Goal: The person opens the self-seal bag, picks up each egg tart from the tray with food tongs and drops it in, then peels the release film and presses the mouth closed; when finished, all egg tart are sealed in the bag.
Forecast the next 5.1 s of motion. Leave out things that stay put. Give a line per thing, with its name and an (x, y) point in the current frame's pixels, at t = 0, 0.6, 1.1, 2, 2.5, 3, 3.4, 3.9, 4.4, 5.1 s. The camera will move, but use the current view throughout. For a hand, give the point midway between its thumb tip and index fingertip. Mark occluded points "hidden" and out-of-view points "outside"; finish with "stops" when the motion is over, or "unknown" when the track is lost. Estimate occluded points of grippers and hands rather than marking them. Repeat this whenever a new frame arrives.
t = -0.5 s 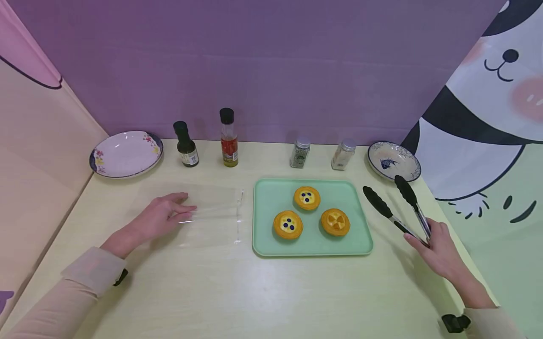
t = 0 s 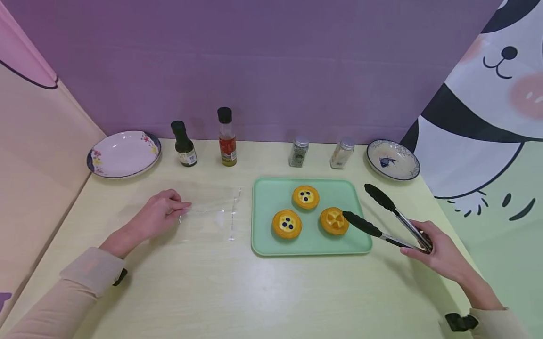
clear plastic self-seal bag: (193, 213) (196, 211) (196, 210) (197, 205) (198, 205) (197, 204) stops
black-tipped metal food tongs: (395, 226) (377, 235) (371, 235) (365, 219) (309, 196) (280, 191) (279, 194) (275, 195) (273, 192) (269, 197)
egg tart with yellow wedge pattern: (333, 221) (333, 221) (333, 221) (330, 204) (274, 188) (246, 186) (247, 192) (243, 194) (242, 193) (237, 197)
left hand: (183, 207) (182, 207) (181, 205) (180, 201) (181, 199) (181, 198) (179, 196) stops
right hand: (393, 233) (377, 241) (372, 242) (368, 227) (316, 202) (290, 194) (288, 197) (283, 197) (281, 194) (278, 197)

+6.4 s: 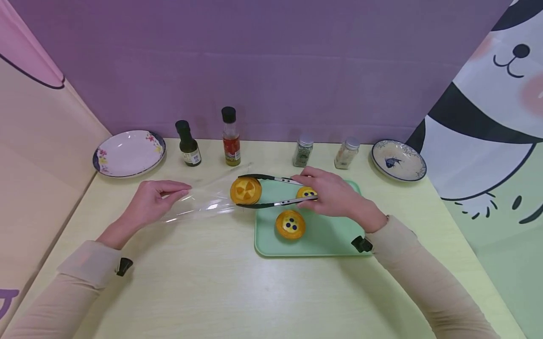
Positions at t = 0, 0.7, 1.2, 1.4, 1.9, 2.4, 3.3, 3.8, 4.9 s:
black-tipped metal food tongs: (277, 191) (276, 190) (268, 195) (268, 193) (267, 195) (257, 200) (248, 197) (246, 196) (245, 192)
egg tart with yellow wedge pattern: (246, 190) (246, 191) (235, 197) (235, 194) (233, 197) (225, 201) (216, 197) (213, 196) (214, 192)
right hand: (286, 192) (286, 192) (277, 196) (276, 194) (275, 197) (267, 200) (258, 199) (255, 197) (254, 192)

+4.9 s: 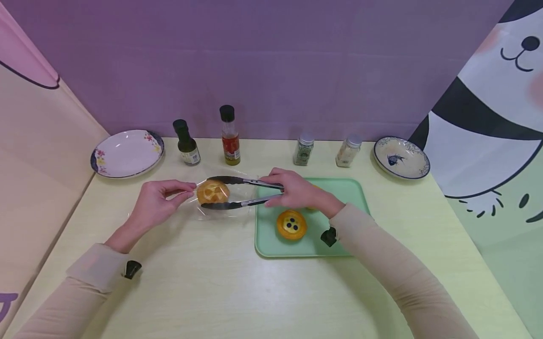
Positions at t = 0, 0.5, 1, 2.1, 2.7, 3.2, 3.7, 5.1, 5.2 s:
clear plastic self-seal bag: (198, 199) (199, 196) (196, 194) (197, 192) (198, 187) (199, 187) (200, 189) (202, 192) (203, 193)
black-tipped metal food tongs: (244, 192) (242, 192) (240, 192) (239, 191) (237, 189) (232, 190) (226, 193) (216, 194) (214, 195)
egg tart with yellow wedge pattern: (213, 193) (210, 194) (210, 194) (211, 192) (210, 191) (205, 191) (200, 195) (180, 192) (180, 193)
right hand: (254, 192) (251, 192) (248, 192) (248, 189) (246, 188) (242, 190) (236, 194) (222, 194) (221, 195)

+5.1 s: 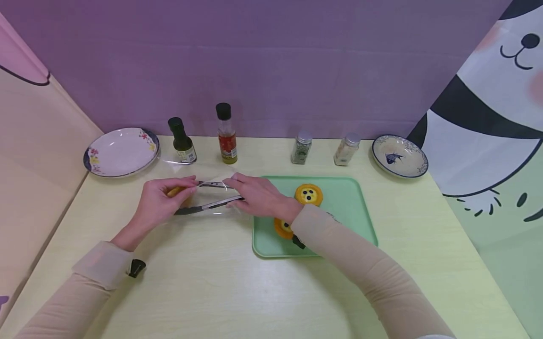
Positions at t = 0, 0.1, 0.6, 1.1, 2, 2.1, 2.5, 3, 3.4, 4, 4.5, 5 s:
black-tipped metal food tongs: (212, 194) (211, 195) (214, 194) (246, 188) (331, 189) (338, 190) (352, 201) (349, 203) (347, 194) (304, 192) (288, 192) (285, 192)
egg tart with yellow wedge pattern: (176, 192) (176, 193) (180, 202) stops
egg tart with three blueberries: (309, 196) (309, 196) (309, 196) (309, 196) (309, 196) (309, 196) (309, 196) (309, 196) (309, 188) (264, 194) (248, 195) (246, 196)
right hand: (219, 194) (218, 194) (224, 191) (254, 189) (337, 196) (345, 197) (358, 206) (354, 207) (354, 200) (312, 194) (296, 192) (293, 191)

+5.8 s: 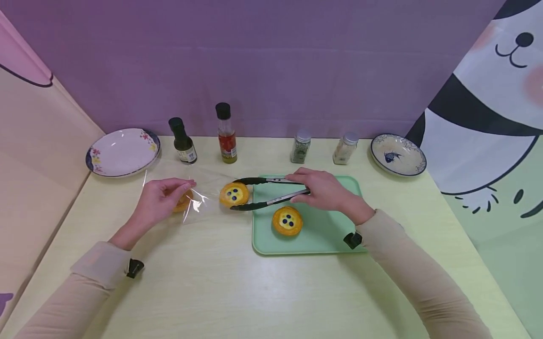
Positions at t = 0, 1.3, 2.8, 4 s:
black-tipped metal food tongs: (271, 191) (247, 195) (245, 198) (281, 186)
egg tart with three blueberries: (234, 195) (208, 199) (206, 213) (206, 213)
right hand: (279, 189) (257, 191) (255, 193) (291, 183)

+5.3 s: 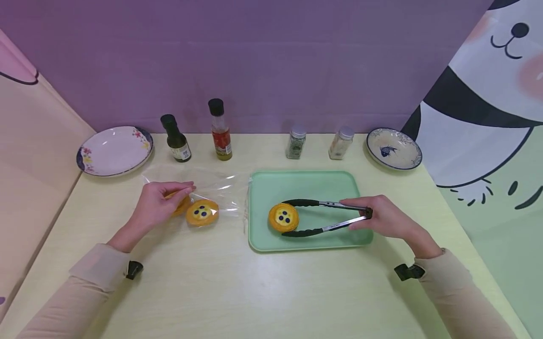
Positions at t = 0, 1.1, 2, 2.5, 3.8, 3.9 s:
black-tipped metal food tongs: (327, 216) (284, 189) (275, 190) (273, 183) (248, 186) (246, 185)
egg tart with three blueberries: (283, 218) (244, 190) (236, 193) (234, 186) (210, 181) (210, 179)
right hand: (335, 216) (292, 190) (284, 189) (281, 184) (259, 187) (257, 187)

